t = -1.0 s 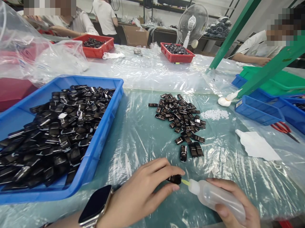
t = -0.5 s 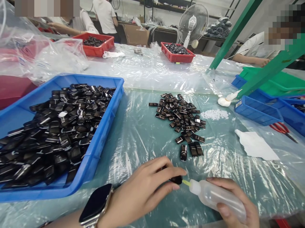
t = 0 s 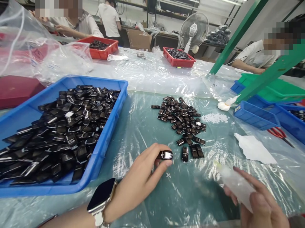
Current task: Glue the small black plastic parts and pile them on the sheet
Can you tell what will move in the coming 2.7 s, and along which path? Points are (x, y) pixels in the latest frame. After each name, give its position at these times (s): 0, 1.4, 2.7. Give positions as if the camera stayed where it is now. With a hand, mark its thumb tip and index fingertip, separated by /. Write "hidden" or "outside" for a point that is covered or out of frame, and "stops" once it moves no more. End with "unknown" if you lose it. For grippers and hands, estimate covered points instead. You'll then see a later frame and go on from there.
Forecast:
small black plastic part: (165, 155) (171, 160) (166, 115)

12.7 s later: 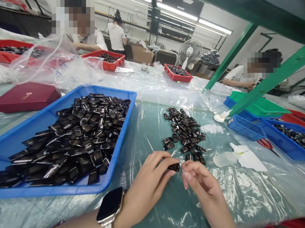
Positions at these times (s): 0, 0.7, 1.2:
small black plastic part: (174, 167) (187, 185) hidden
left hand: (172, 170)/(182, 163) (180, 192)/(187, 182) (148, 146)/(171, 130)
right hand: (186, 168)/(182, 173) (190, 180)/(185, 177) (264, 170)/(271, 166)

